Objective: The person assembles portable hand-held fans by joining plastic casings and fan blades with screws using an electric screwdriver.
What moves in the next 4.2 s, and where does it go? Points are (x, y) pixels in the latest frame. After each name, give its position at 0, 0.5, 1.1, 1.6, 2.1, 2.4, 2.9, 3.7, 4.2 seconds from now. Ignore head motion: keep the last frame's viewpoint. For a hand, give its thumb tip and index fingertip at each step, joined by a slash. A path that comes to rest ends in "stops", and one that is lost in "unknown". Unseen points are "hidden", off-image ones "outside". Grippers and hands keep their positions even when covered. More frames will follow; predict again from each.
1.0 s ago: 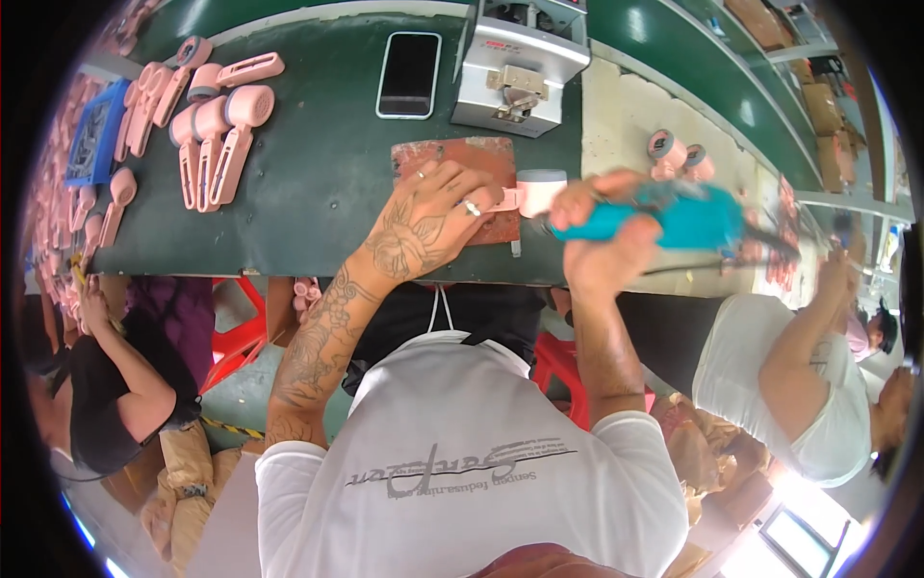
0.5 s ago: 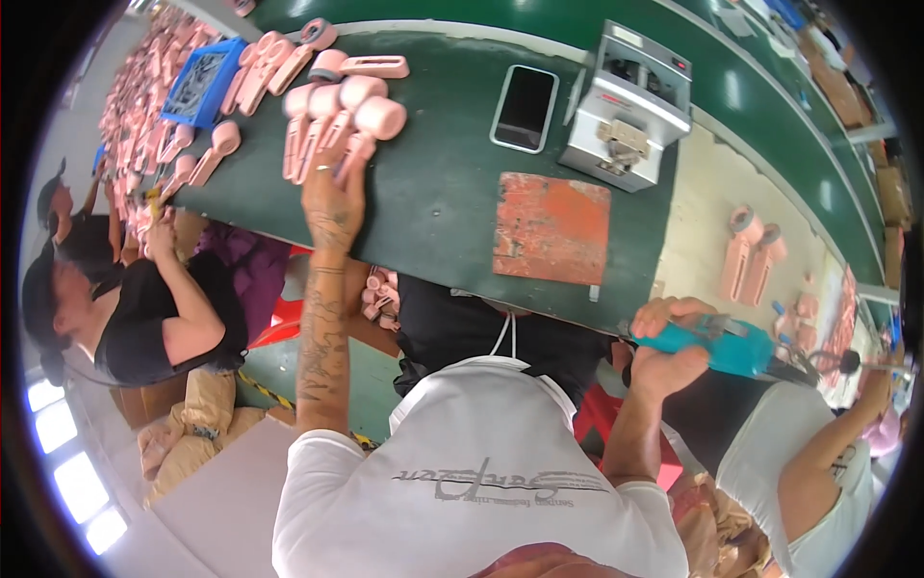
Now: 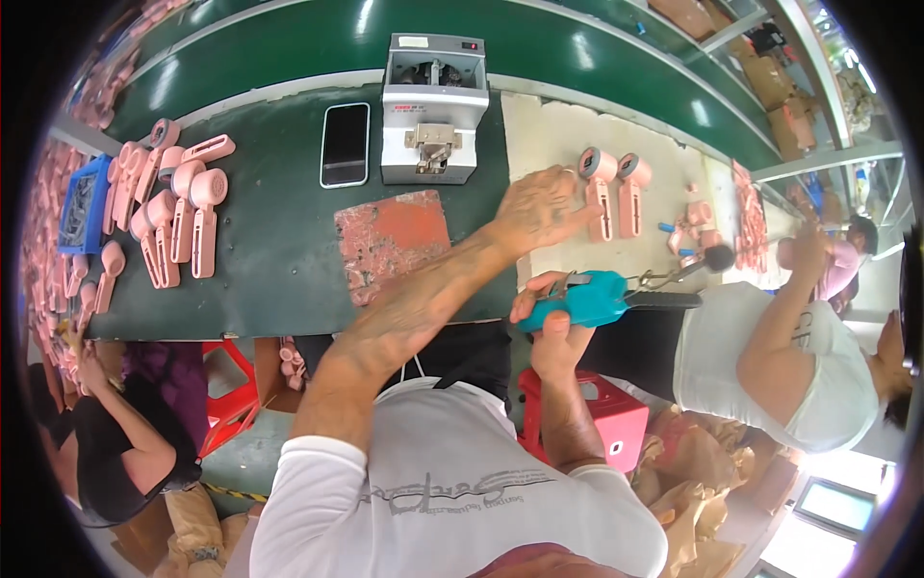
teal electric screwdriver: (580, 302) (586, 298) (504, 101) (498, 121) (492, 149) (489, 146) (494, 95) (503, 168) (496, 181)
pink hand-held fan: (598, 189) (576, 186) (437, 237) (435, 227) stops
left hand: (594, 215)/(566, 190) (567, 196)/(558, 182) (434, 250)/(427, 217) (436, 245)/(427, 208) (438, 248)/(424, 215) (438, 242)/(415, 221) (426, 240)/(428, 209) stops
right hand: (558, 326)/(534, 282) (564, 309)/(550, 273) (469, 100)/(453, 96) (459, 117)/(447, 123) (454, 150)/(447, 158) (451, 151)/(447, 164) (455, 89)/(446, 95) (466, 171)/(456, 170) (455, 191)/(452, 192)

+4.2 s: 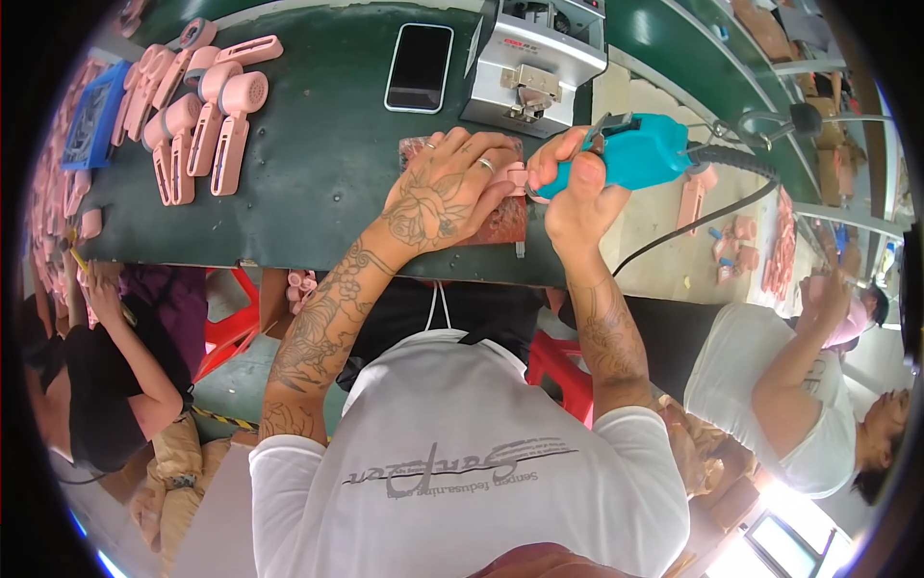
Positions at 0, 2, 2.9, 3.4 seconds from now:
teal electric screwdriver: (621, 158) (665, 302) (624, 63) (630, 114)
pink hand-held fan: (517, 178) (235, 147) stops
pink hand-held fan: (694, 194) (686, 186) (526, 179) (517, 179)
left hand: (504, 188)/(509, 160) (666, 183)/(658, 165) (516, 201)/(508, 164) (517, 197)/(507, 151)
right hand: (584, 155)/(562, 151) (645, 305)/(637, 269) (587, 44)/(567, 46) (591, 100)/(566, 93)

